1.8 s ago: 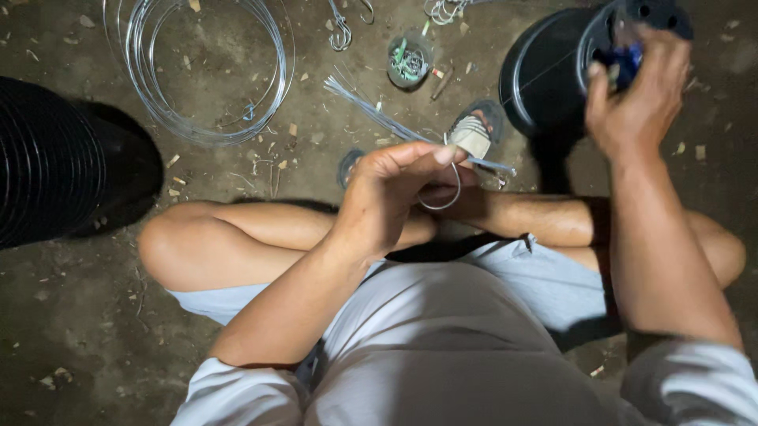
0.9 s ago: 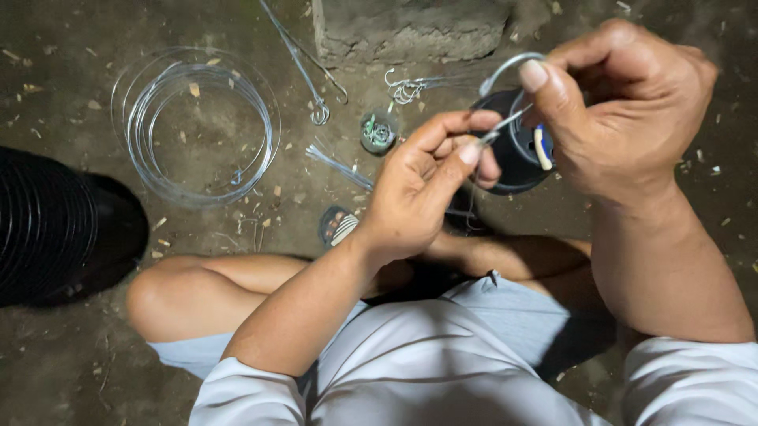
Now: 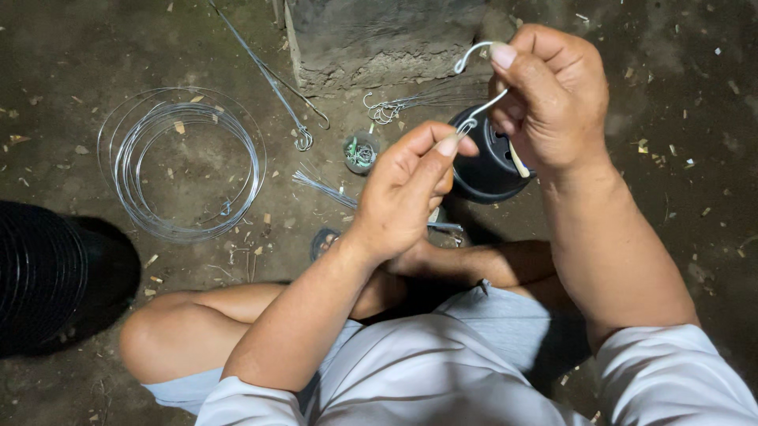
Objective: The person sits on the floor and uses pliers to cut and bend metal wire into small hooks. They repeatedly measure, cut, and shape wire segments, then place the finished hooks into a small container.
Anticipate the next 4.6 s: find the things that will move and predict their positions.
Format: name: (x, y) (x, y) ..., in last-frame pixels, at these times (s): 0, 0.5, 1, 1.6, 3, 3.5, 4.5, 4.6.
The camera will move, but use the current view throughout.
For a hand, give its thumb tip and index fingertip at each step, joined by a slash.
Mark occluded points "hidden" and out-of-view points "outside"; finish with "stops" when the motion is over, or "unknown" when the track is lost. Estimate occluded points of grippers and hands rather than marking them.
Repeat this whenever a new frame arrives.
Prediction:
blue and cream pliers: (518, 156) (518, 156) (518, 156) (518, 156) (484, 185) stops
large wire hook with hanger wires: (493, 88) (490, 99) (487, 100) (496, 101) (480, 111) stops
left hand: (452, 143)/(471, 157) (459, 149)/(467, 165) (462, 151)/(473, 170) (465, 152)/(479, 164) (439, 173)/(460, 191) (440, 175)/(463, 195) (436, 177)/(457, 198) (435, 176)/(456, 198)
right hand: (503, 49)/(513, 88) (498, 63)/(515, 105) (488, 60)/(506, 98) (533, 74)/(525, 89) (504, 196)/(496, 183) (506, 201)/(507, 195) (497, 199)/(507, 192) (499, 199)/(509, 192)

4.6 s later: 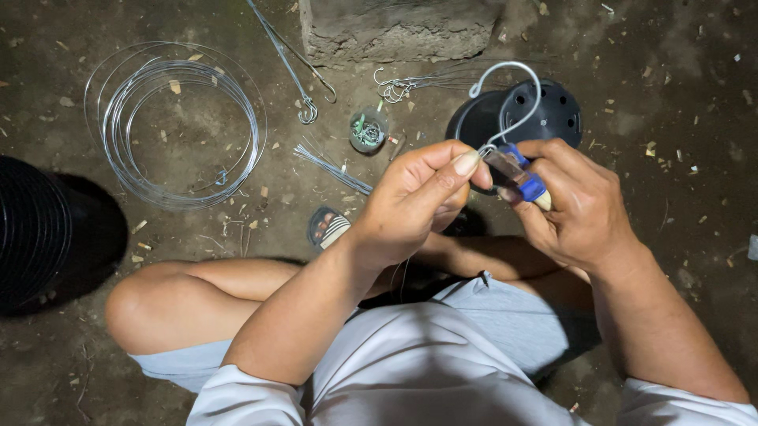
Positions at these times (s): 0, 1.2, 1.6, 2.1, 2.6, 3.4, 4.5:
blue and cream pliers: (523, 178) (525, 187) (520, 186) (522, 188) (548, 142) (541, 124) (531, 135)
large wire hook with hanger wires: (518, 103) (521, 110) (519, 111) (510, 110) (487, 100) (474, 97) (581, 66)
left hand: (464, 162)/(482, 187) (468, 166)/(480, 192) (467, 165)/(479, 192) (466, 168)/(476, 195) (456, 155)/(474, 173) (464, 157)/(480, 168) (355, 152)/(363, 151)
right hand: (517, 194)/(528, 187) (516, 203)/(523, 191) (511, 203)/(519, 193) (520, 208)/(523, 196) (532, 168)/(543, 163) (521, 140)/(543, 126) (598, 88)/(594, 92)

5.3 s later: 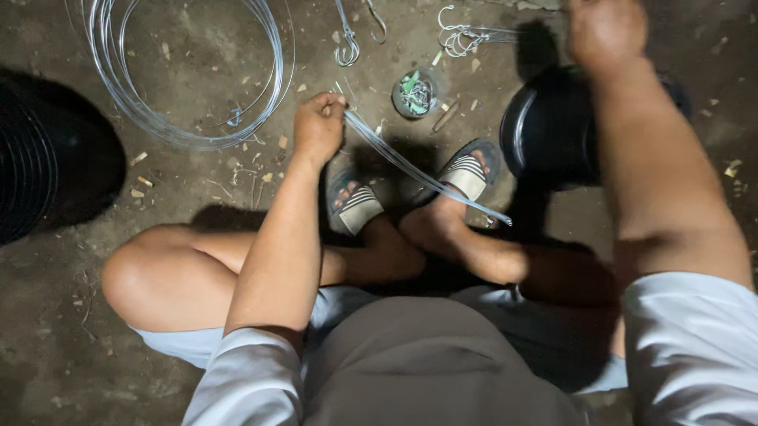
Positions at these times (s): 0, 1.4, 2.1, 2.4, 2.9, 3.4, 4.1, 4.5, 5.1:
small clear plastic container: (416, 92) (438, 83) (435, 106) (432, 109) (428, 107) (424, 105) (433, 112) (440, 104) (434, 105)
bunch of small wire hooks and green strips: (415, 93) (445, 95) (437, 111) (433, 103) (428, 102) (423, 103) (435, 108) (443, 105) (434, 106)
left hand: (342, 100)/(343, 101) (411, 103)/(406, 86) (403, 97)/(402, 92) (417, 119)/(408, 101) (411, 119)/(407, 99) (417, 122)/(412, 106) (416, 116)/(408, 105) (424, 122)/(421, 86) (409, 97)/(408, 88)
right hand: (588, 15)/(582, 9) (468, 102)/(456, 101) (456, 112)/(443, 122) (448, 110)/(448, 114) (430, 123)/(435, 114) (426, 127)/(425, 115) (463, 105)/(456, 104) (473, 97)/(468, 97) (481, 92)/(475, 93)

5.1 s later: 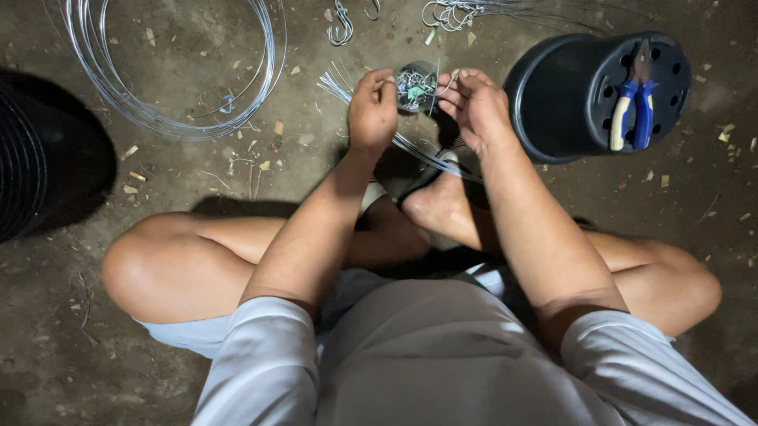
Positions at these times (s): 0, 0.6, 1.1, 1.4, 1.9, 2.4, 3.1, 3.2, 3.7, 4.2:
bunch of small wire hooks and green strips: (415, 88) (418, 84) (414, 88) (407, 87) (397, 86) (403, 90) (399, 96) (397, 94) (386, 103) (341, 104)
small bent wire hook: (449, 83) (444, 81) (443, 81) (428, 78) (433, 75) (447, 67) (466, 57) (457, 61) (433, 77) (433, 75)
left hand: (391, 81)/(389, 72) (402, 71)/(402, 77) (385, 60)/(408, 62) (376, 60)/(422, 55) (377, 64)/(420, 53) (375, 59)/(432, 49) (352, 51)/(424, 46) (346, 51)/(422, 46) (309, 50)/(416, 51) (253, 69)/(356, 48)
right hand: (463, 73)/(457, 73) (463, 66)/(456, 69) (462, 64)/(453, 67) (437, 81)/(431, 79) (463, 94)/(463, 82) (461, 74)/(460, 60) (494, 58)/(486, 49) (484, 64)/(474, 56) (464, 75)/(452, 75) (459, 77)/(452, 75)

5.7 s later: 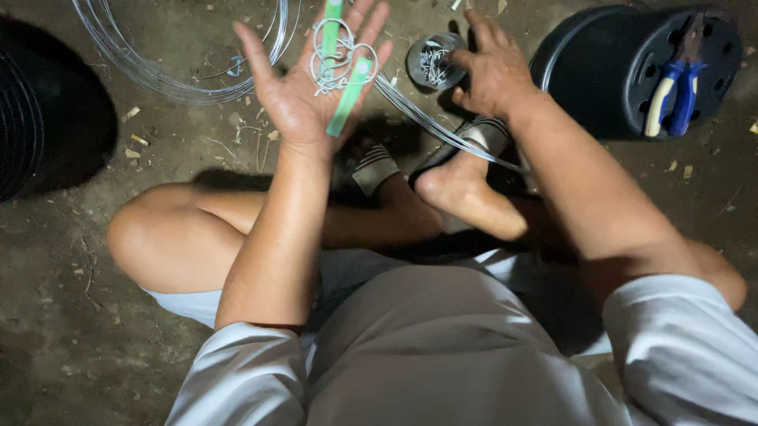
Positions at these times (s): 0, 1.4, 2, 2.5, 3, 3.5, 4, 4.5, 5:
bunch of small wire hooks and green strips: (340, 62) (358, 72) (353, 72) (358, 72) (382, 89) (396, 101) (376, 76) (301, 50) (292, 47)
small bent wire hook: hidden (457, 62) (465, 61) (474, 76) (489, 67) (412, 90) hidden hidden hidden
left hand: (230, 30)/outside (265, 39)/(369, 5) (260, 38)/(366, 1) (260, 39)/(369, 1) (301, 47)/(398, 27) (322, 55)/(418, 48) (282, 40)/(386, 15) (198, 34)/outside (186, 37)/outside
right hand: (459, 98)/(448, 58) (465, 60)/(470, 57) (482, 49)/(473, 56) (497, 61)/(483, 67) (521, 49)/(501, 55) (434, 80)/(432, 78) (468, 55)/(459, 57) (403, 107)/(397, 106) (492, 62)/(499, 52)

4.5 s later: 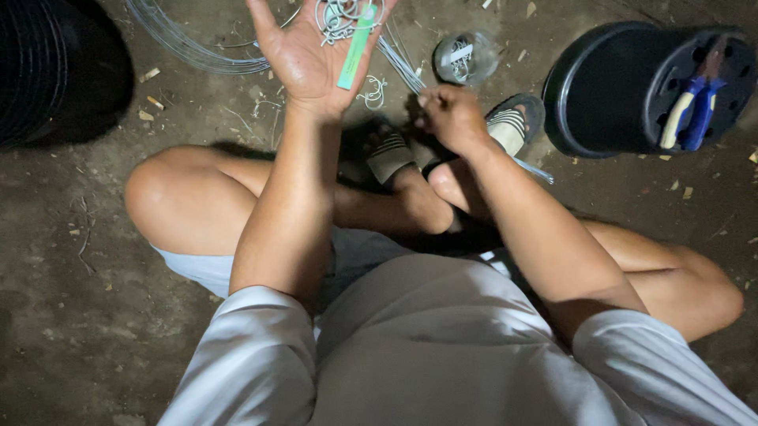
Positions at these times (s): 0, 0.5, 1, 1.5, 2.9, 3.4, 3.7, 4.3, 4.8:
small clear plastic container: (464, 58) (464, 58) (464, 58) (464, 58) (464, 58) (446, 54) (435, 56) (468, 43) (488, 45)
bunch of small wire hooks and green strips: (345, 21) (336, 17) (359, 16) (368, 15) (388, 39) stops
white plastic strip: (459, 53) (459, 53) (459, 53) (458, 65) (390, 29) (391, 30) (389, 29) (387, 28) (383, 30)
right hand: (425, 99)/(419, 98) (517, 65)/(525, 56) (474, 78)/(465, 52) (467, 73)/(466, 61) (451, 73)/(469, 72) (453, 59)/(464, 43) (461, 52)/(460, 37) (462, 57)/(501, 15) (473, 63)/(526, 13)

